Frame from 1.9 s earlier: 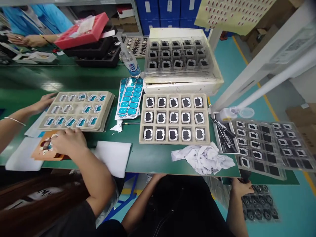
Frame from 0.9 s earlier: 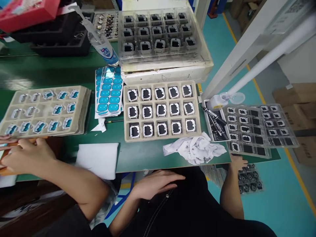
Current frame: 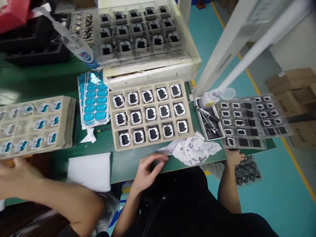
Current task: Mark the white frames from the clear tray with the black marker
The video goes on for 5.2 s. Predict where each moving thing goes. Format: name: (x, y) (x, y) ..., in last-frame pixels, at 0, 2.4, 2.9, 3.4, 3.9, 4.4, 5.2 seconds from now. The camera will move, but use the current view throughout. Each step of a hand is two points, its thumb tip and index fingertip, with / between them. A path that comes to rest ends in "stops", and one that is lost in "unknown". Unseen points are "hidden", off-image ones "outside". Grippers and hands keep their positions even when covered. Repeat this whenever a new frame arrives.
partly filled clear tray: (240, 124) hidden hidden (241, 122) (243, 125) (285, 117) (274, 119)

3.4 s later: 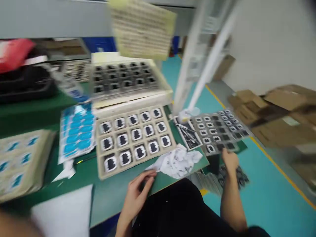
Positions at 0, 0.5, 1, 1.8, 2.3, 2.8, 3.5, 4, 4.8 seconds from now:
clear tray full of white frames: hidden hidden (208, 136) (208, 136) (208, 136) (211, 136) (219, 132) (201, 135) (150, 144)
partly filled clear tray: (213, 134) (212, 136) (237, 126) (233, 129) (234, 126) stops
white watch frame: hidden hidden hidden hidden hidden hidden (206, 150) (186, 158) (112, 186)
white watch frame with purple edge: hidden hidden hidden hidden hidden hidden (215, 147) (196, 154) (134, 176)
left hand: (152, 177)/(155, 173) (151, 179)/(154, 174) (152, 179)/(154, 175) (148, 180)/(149, 175) (150, 180)/(151, 175) (151, 181)/(153, 176) (152, 180)/(155, 176) (150, 182)/(155, 180) (90, 182)/(98, 166)
right hand: (223, 149)/(225, 155) (223, 149)/(222, 154) (248, 142)/(247, 144) (244, 141)/(241, 145) (218, 151)/(221, 157) (219, 151)/(218, 155) (230, 147)/(232, 151) unknown

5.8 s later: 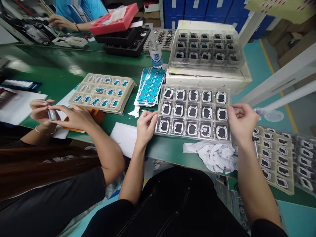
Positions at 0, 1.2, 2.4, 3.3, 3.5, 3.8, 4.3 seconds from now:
black marker: hidden (239, 129) (209, 167) (208, 169) (208, 169) (206, 166) (204, 169)
white watch frame: (164, 125) (162, 123) (184, 146) (187, 149) stops
left hand: (157, 115)/(159, 110) (168, 123)/(162, 118) (191, 154)/(185, 140) (191, 157)/(190, 144) stops
right hand: (229, 109)/(230, 108) (240, 133)/(241, 127) (200, 158)/(201, 154) (192, 156)/(193, 160) (192, 156)/(192, 160) (183, 153)/(188, 149) (190, 155)/(191, 157)

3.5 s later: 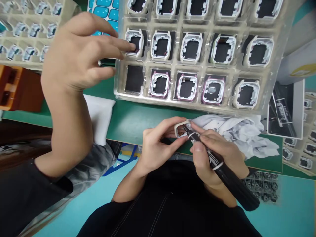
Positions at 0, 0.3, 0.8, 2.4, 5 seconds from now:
black marker: (221, 168) (220, 169) (213, 170) (228, 166) (239, 165)
white watch frame: (183, 129) (183, 129) (182, 131) (181, 132) (128, 72)
left hand: (189, 141)/(187, 122) (187, 140)/(187, 122) (186, 141)/(185, 122) (190, 151)/(189, 122) (183, 98)/(163, 91)
right hand: (191, 142)/(191, 150) (172, 140)/(182, 132) (187, 141)/(187, 146) (198, 144)/(199, 151) (211, 148)/(223, 141)

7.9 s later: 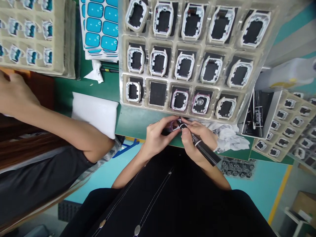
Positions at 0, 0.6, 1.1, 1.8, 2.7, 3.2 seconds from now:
black marker: (198, 142) (199, 144) (198, 143) (197, 143) (210, 150) hidden
white watch frame with purple edge: (173, 125) (174, 125) (175, 125) (174, 126) (175, 128) (156, 118)
left hand: (180, 130)/(178, 118) (182, 138)/(178, 117) (183, 133)/(179, 118) (182, 131)/(179, 119) (185, 141)/(179, 121) (168, 132)/(157, 102)
right hand: (182, 130)/(184, 131) (182, 132)/(185, 133) (182, 130)/(184, 129) (183, 130)/(184, 132) (191, 136)/(196, 136) unknown

